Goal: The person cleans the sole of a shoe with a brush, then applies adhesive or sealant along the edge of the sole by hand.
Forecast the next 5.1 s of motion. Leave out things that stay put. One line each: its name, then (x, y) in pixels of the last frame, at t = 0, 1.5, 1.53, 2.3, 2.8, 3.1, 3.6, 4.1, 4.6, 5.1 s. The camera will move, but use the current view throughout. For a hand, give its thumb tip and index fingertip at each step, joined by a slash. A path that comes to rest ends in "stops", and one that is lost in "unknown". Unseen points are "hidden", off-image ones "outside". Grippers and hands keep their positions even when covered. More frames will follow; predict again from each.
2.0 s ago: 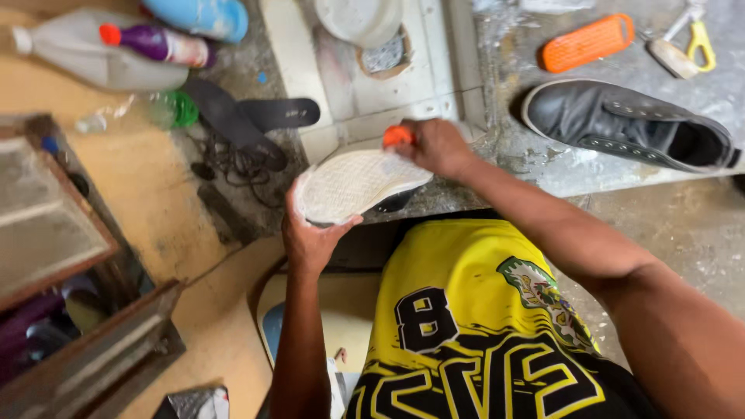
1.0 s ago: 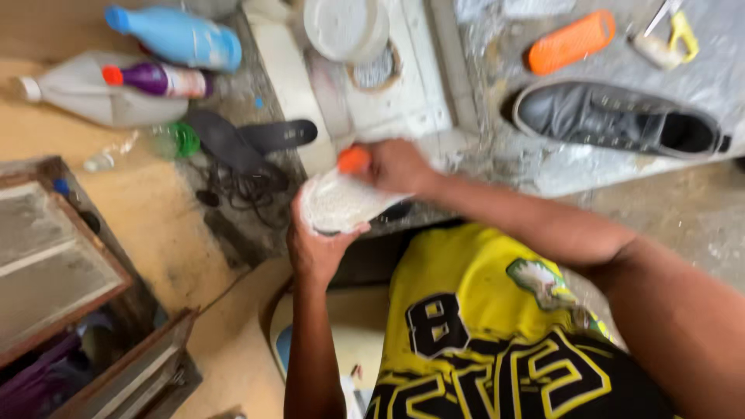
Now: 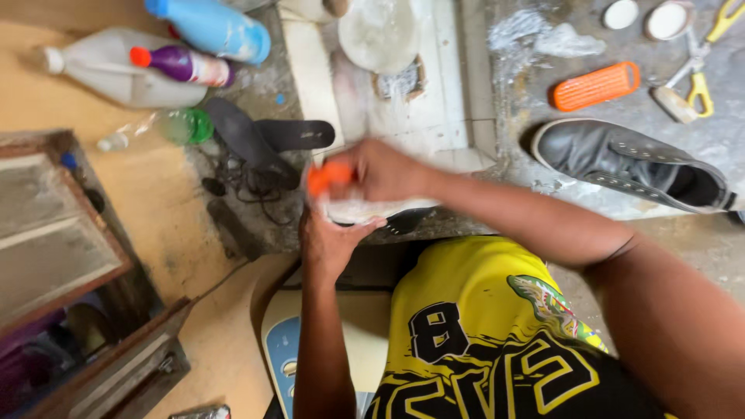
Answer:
black sneaker with cream sole: (363, 207) (378, 203) (380, 202) (369, 216) (380, 214) (380, 217) (385, 215) (379, 217) (377, 223) (369, 223)
orange scrub brush with handle: (333, 177) (399, 171) (391, 168) (385, 182) (422, 146) (416, 150) (426, 151) (428, 156) (441, 147) (583, 63)
left hand: (380, 223)/(323, 173) (389, 230)/(328, 166) (389, 230)/(326, 164) (382, 233)/(332, 187) (384, 246)/(333, 202) (382, 249)/(331, 209) (387, 254)/(331, 222) (382, 257)/(325, 226) (381, 255)/(325, 228) (369, 256)/(317, 224)
right hand: (342, 193)/(338, 180) (370, 200)/(372, 184) (368, 196)/(370, 179) (389, 185)/(386, 172) (413, 153)/(430, 154) (404, 151)/(417, 159) (402, 169)/(417, 163) (410, 168)/(428, 161) (436, 149)/(442, 134) (593, 67)/(624, 39)

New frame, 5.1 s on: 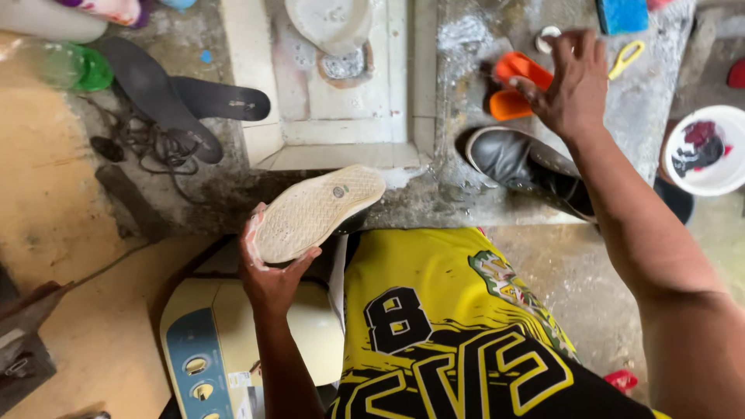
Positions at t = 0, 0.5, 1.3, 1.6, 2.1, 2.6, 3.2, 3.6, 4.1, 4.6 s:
small wooden-handled tool: (586, 114) (583, 111) (358, 175) (356, 175) (374, 167) (366, 169) (380, 171) (378, 177) stops
left hand: (318, 248)/(260, 212) (315, 253)/(258, 218) (324, 257)/(270, 220) stops
right hand: (531, 78)/(558, 57) (578, 131)/(597, 122) (352, 185)/(349, 178) (348, 180)/(347, 178) (368, 177)/(366, 171) (362, 179)/(355, 171) (375, 177)/(372, 171) (382, 176)/(372, 172) (404, 203)/(399, 199) (378, 176)/(366, 171)

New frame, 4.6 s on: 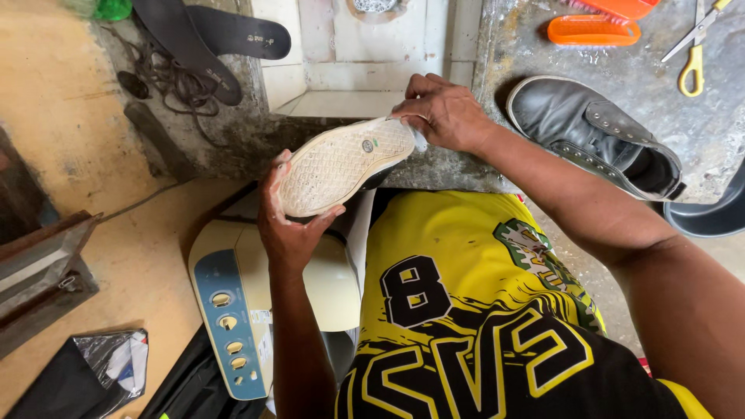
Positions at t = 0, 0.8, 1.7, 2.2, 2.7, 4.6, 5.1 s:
black sneaker with cream sole: (345, 166) (346, 165) (359, 160) (346, 167) (365, 166) (352, 154) (352, 151)
orange scrub brush with handle: (611, 6) (611, 6) (611, 6) (611, 6) (611, 6) hidden outside
small wooden-handled tool: (405, 118) hidden hidden hidden hidden (648, 82) (648, 82)
left hand: (342, 206)/(287, 163) (345, 206)/(284, 164) (377, 199)/(322, 140) (383, 198)/(319, 126) (383, 204)/(313, 130) (350, 195)/(297, 136) (356, 192)/(297, 136)
right hand: (409, 120)/(396, 113) (435, 139)/(416, 129) (394, 200)/(395, 194) (382, 196)/(361, 186) (386, 134)/(378, 124) unknown

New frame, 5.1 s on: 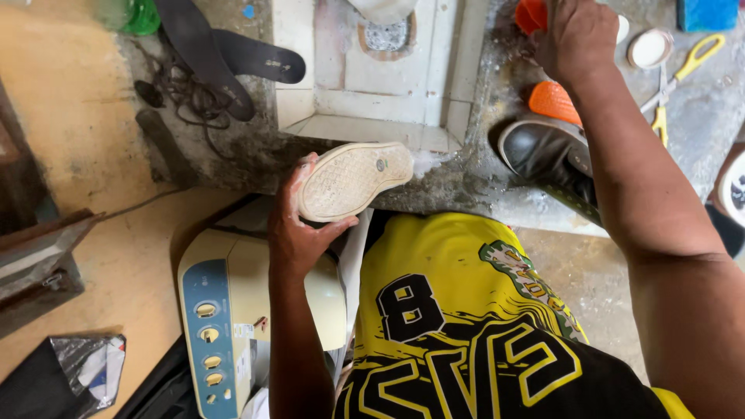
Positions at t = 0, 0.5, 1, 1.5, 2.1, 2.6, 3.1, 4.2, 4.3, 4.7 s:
black sneaker with cream sole: (354, 179) (345, 169) (353, 174) (343, 178) (347, 172) (346, 158) (351, 161) (340, 152) (340, 174) (334, 164)
orange scrub brush with handle: (533, 15) (473, 57) (397, 109) (369, 123) hidden hidden (401, 98) (339, 172) (375, 157) (367, 161)
left hand: (355, 218)/(305, 164) (347, 210)/(293, 146) (350, 213)/(299, 154) (348, 211)/(292, 160) (346, 209)/(289, 157) (347, 197)/(291, 142) (348, 204)/(289, 155) (354, 201)/(300, 144) stops

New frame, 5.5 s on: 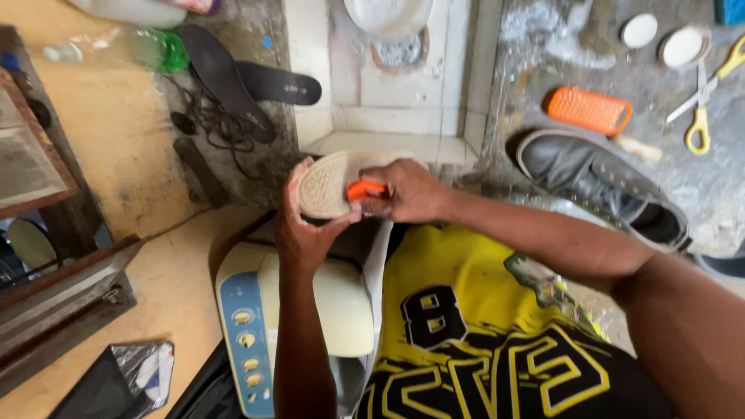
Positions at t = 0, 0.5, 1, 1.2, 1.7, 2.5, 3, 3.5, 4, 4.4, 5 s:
black sneaker with cream sole: (347, 182) (362, 182) (346, 181) (358, 161) (360, 181) (365, 194) (393, 151) (375, 139) (358, 186) (366, 185) (373, 203)
orange scrub brush with handle: (368, 191) (366, 133) (361, 176) (337, 201) (412, 159) (451, 138) (512, 185) stops
left hand: (359, 212)/(303, 160) (368, 214)/(316, 157) (366, 208)/(311, 146) (361, 196)/(312, 142) (361, 216)/(309, 163) (362, 233)/(309, 182) (415, 183)/(361, 104) (315, 191)/(332, 189) (357, 220)/(355, 215) (369, 227)/(360, 194) (315, 235)/(332, 209)
right hand: (368, 198)/(366, 182) (349, 168)/(354, 150) (345, 202)/(341, 180) (334, 213)/(332, 196) (395, 173)/(388, 156) (447, 148)/(457, 129) (415, 199)/(409, 112) (385, 127)/(389, 125) (352, 157)/(360, 173) (361, 161)/(382, 161) (409, 182)/(396, 144)

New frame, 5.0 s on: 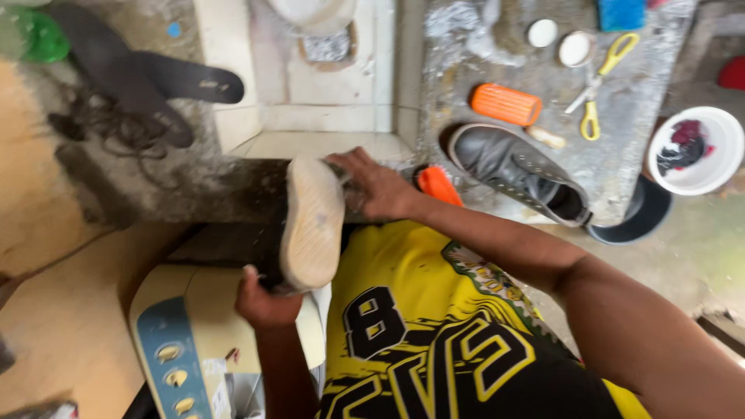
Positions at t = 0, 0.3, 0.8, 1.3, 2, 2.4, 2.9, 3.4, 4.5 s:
black sneaker with cream sole: (310, 225) (310, 237) (296, 236) (300, 244) (306, 226) (313, 229) (317, 231) (312, 231) (300, 248)
small wooden-handled tool: (546, 137) (546, 137) (546, 137) (546, 137) (546, 137) (546, 113) (538, 132) stops
left hand: (250, 267)/(266, 235) (237, 257)/(261, 234) (258, 274)/(223, 245) (330, 262)/(259, 225) (317, 262)/(255, 217) (324, 260)/(260, 217) (326, 257)/(260, 211) (319, 254)/(254, 205) (330, 266)/(254, 235)
right hand: (344, 199)/(327, 162) (357, 256)/(302, 210) (336, 251)/(297, 194) (334, 256)/(298, 204) (520, 102)/(530, 81) (537, 112)/(546, 94) outside unknown

